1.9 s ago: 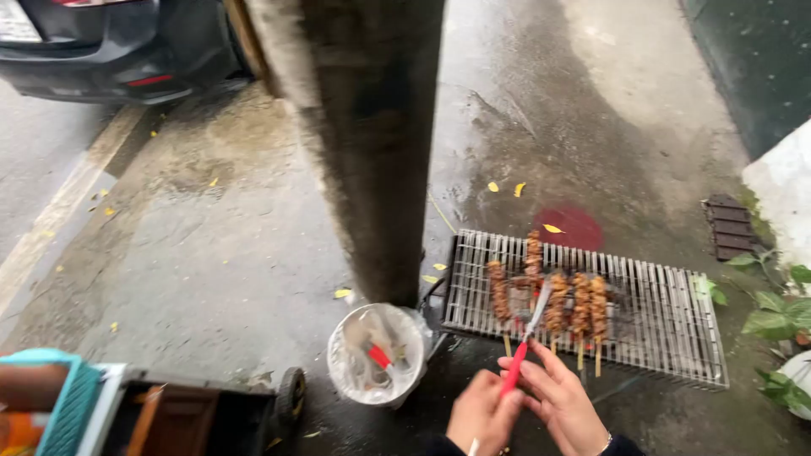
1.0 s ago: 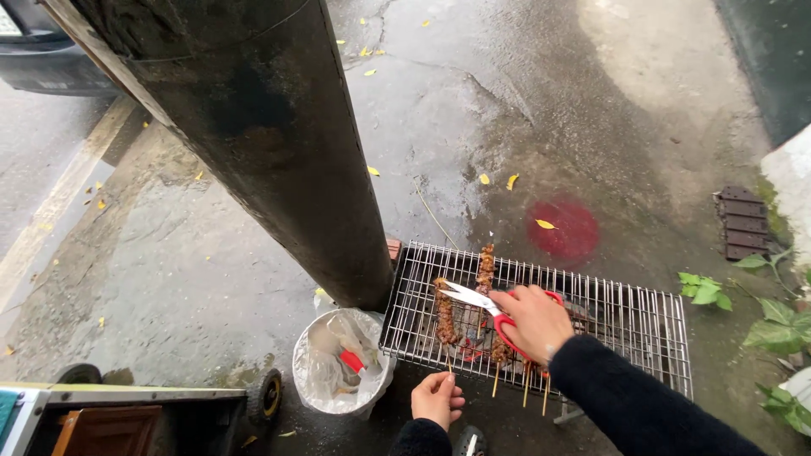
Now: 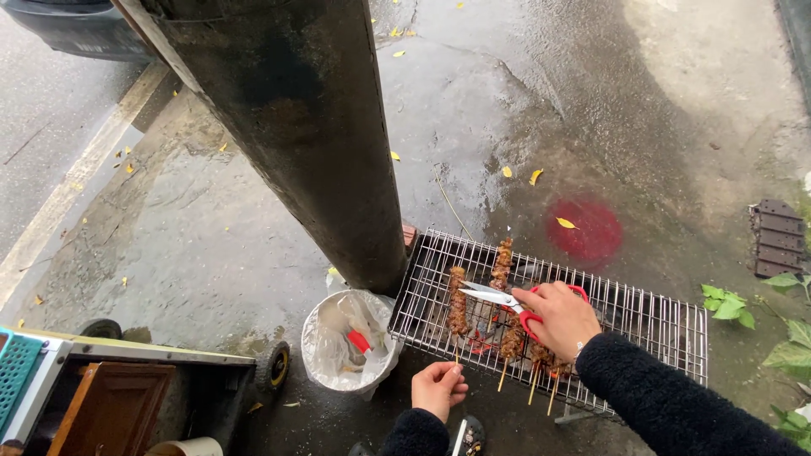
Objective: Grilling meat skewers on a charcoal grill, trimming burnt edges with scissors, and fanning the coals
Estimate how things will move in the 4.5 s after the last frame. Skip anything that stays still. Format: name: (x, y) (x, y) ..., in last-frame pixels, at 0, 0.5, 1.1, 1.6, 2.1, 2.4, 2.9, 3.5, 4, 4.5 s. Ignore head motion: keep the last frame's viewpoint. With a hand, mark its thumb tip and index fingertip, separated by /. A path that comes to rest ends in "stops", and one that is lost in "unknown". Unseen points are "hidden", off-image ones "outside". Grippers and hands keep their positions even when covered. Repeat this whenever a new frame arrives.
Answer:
red-handled scissors: (522, 305) (550, 309) (520, 317) (547, 320) (543, 314) (603, 339) (625, 379) (530, 353) (498, 317) (515, 317)
dark browned meat skewer: (502, 266) (502, 266) (502, 266) (502, 266) (502, 266) (502, 266) (499, 274) (452, 304) (453, 302) (458, 286)
left hand: (458, 367)/(461, 368) (454, 366)/(457, 366) (452, 365)/(450, 363) (448, 364)/(445, 364) (447, 364)/(446, 363) (447, 350)/(444, 345) (489, 313)/(487, 316) (433, 359)/(433, 360) (442, 364)/(442, 361) (425, 328)/(403, 302)
right hand: (524, 317)/(517, 291) (532, 296)/(538, 272) (530, 330)/(514, 300) (533, 327)/(537, 298) (536, 324)/(539, 296) (594, 353)/(604, 326) (616, 395)/(628, 368) (531, 363)/(531, 335) (509, 323)/(501, 307) (522, 322)/(515, 307)

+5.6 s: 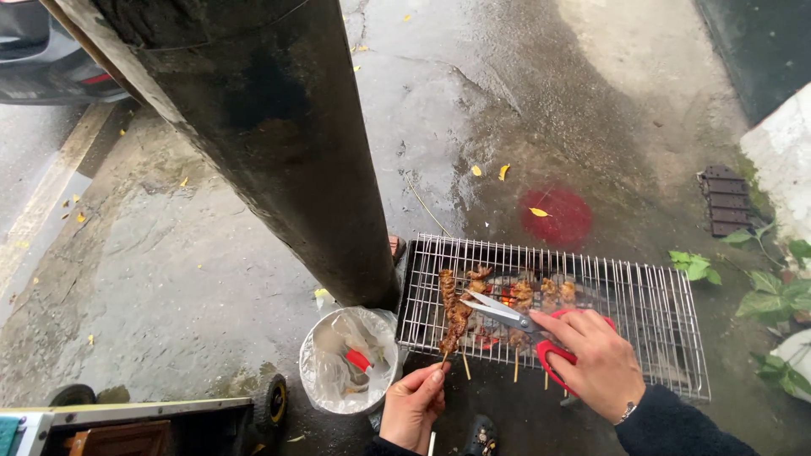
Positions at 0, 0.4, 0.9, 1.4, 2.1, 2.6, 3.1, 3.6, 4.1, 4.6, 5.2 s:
red-handled scissors: (532, 326) (513, 358) (503, 363) (509, 351) (511, 325) (521, 315) (505, 320) (627, 344) (664, 334) stops
dark browned meat skewer: (459, 318) (430, 317) (428, 313) (439, 312) (441, 310) (443, 309) (438, 312) (436, 307) stops
left hand: (441, 374)/(444, 364) (429, 387)/(424, 376) (432, 387)/(420, 378) (441, 380)/(428, 373) (436, 376)/(432, 372) (439, 376)/(433, 371) (437, 377)/(429, 373) (439, 356)/(437, 354) (432, 363)/(431, 360) (432, 403)/(432, 404) (507, 375)/(504, 374)
right hand: (547, 344)/(535, 312) (515, 390)/(510, 343) (520, 386)/(503, 353) (525, 366)/(507, 336) (523, 345)/(514, 309) (527, 340)/(521, 301) (511, 342)/(503, 307) (613, 347)/(629, 330) (625, 363)/(647, 330) unknown

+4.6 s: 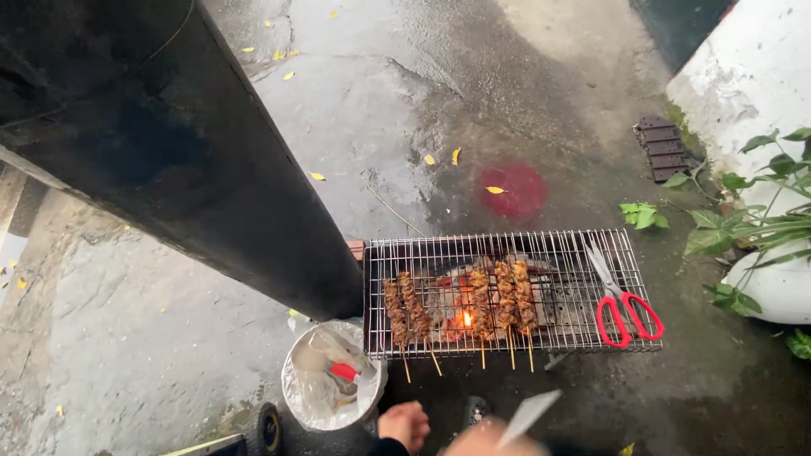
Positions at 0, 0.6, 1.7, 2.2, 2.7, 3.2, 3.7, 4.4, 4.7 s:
round green hand fan: hidden hidden (608, 321) (635, 328) (679, 253) (599, 403) (649, 249) (601, 372) (596, 379)
golden brown meat skewer: (480, 305) (480, 305) (480, 305) (480, 305) (480, 305) (480, 305) (487, 324) (479, 329) (480, 328)
left hand: (418, 403)/(418, 403) (482, 361)/(479, 361) (509, 376)/(509, 368) (525, 374)/(518, 367) (524, 378)/(518, 371) (492, 368)/(489, 365) (487, 385)/(486, 384) (481, 390)/(486, 388) (477, 388)/(483, 387)

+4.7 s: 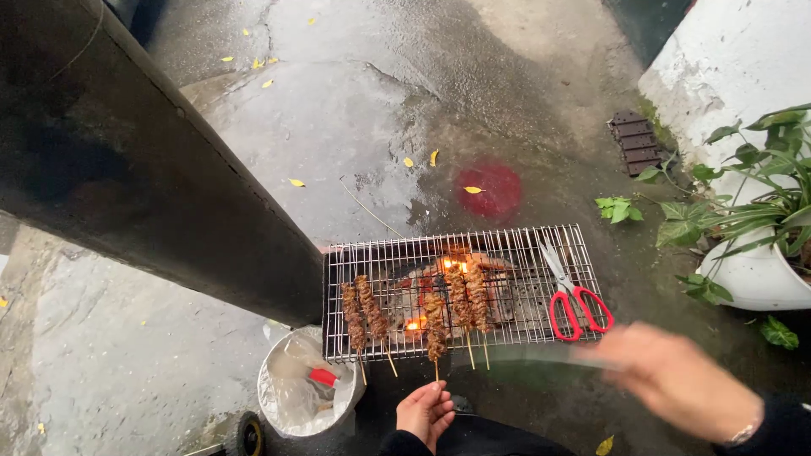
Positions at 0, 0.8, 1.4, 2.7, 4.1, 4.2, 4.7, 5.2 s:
round green hand fan: (532, 370) (542, 281) (566, 379) (609, 362) (743, 294) (628, 374) (734, 272) (560, 397)
golden brown meat skewer: (435, 326) (433, 327) (473, 302) (525, 282) (506, 283) (507, 282) (528, 282) (528, 282)
left hand: (437, 386)/(444, 385) (439, 388)/(441, 385) (482, 370)/(482, 364) (529, 384)/(532, 380) (504, 339)/(514, 340) (505, 339)/(514, 340) (532, 355)/(529, 354) (468, 362)/(464, 359)
right hand: (616, 359)/(578, 335) (624, 337)/(587, 309) (661, 376)/(637, 360) (709, 369)/(697, 350) (782, 384)/(777, 369) (734, 410)/(723, 387) (772, 358)/(767, 343) (654, 386)/(637, 367)

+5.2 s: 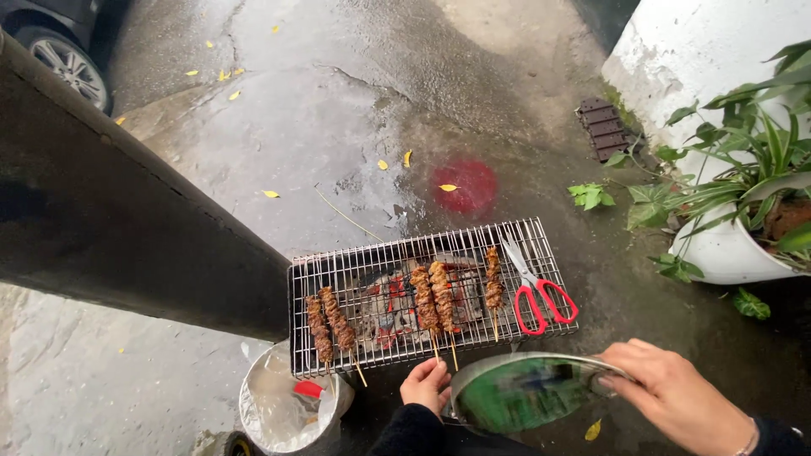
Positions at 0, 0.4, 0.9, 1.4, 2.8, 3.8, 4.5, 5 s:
round green hand fan: (526, 393) (559, 316) (543, 350) (562, 302) (580, 283) (530, 324) (508, 316) (526, 286)
golden brown meat skewer: (424, 300) (414, 309) (415, 308) (406, 303) stops
left hand: (444, 363)/(440, 360) (430, 371)/(431, 367) (430, 373)/(429, 371) (423, 366)/(420, 362) (452, 368)/(452, 365) (366, 385)/(364, 378) (356, 368)/(353, 366) (351, 365)/(356, 369)
right hand: (613, 374)/(596, 356) (638, 342)/(630, 325) (622, 362)/(590, 339) (629, 345)/(620, 325) (652, 353)/(633, 331) (596, 347)/(593, 333) (589, 336)/(577, 319) (592, 335)/(581, 315)

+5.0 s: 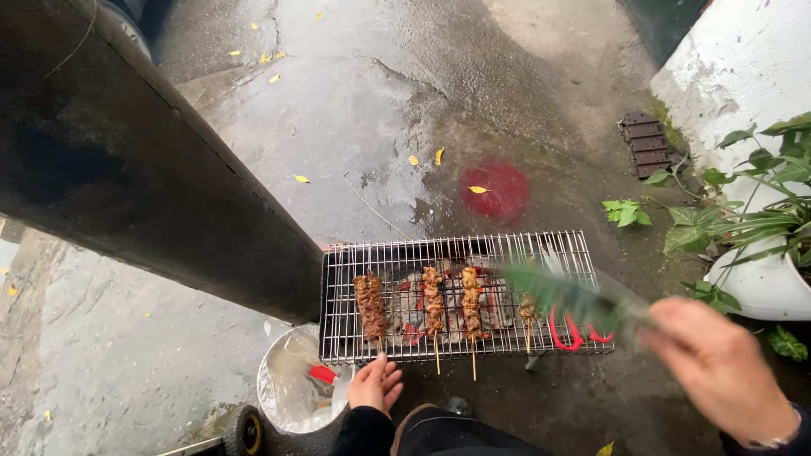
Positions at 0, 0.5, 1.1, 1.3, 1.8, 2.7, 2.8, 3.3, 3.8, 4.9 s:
round green hand fan: (570, 296) (519, 386) (556, 244) (547, 310) (570, 291) (664, 258) (589, 341) (586, 267) (518, 367) (589, 270)
golden brown meat skewer: (471, 304) (471, 304) (471, 304) (471, 304) (473, 303) (449, 306) (414, 308) (388, 308) stops
left hand: (378, 355)/(382, 360) (411, 393)/(410, 391) (435, 384)/(435, 383) (452, 382)/(449, 379) (480, 375)/(476, 370) (451, 385)/(452, 379) (421, 387)/(420, 379) (394, 374)/(393, 369) (385, 377)/(391, 371) (448, 377)/(447, 370)
right hand: (638, 355)/(628, 333) (608, 374)/(585, 358) (631, 329)/(616, 304) (621, 340)/(610, 328) (655, 345)/(653, 334) (707, 339)/(699, 325) (675, 367)/(667, 349) (649, 337)/(638, 314) (603, 357)/(591, 343) (644, 341)/(634, 318)

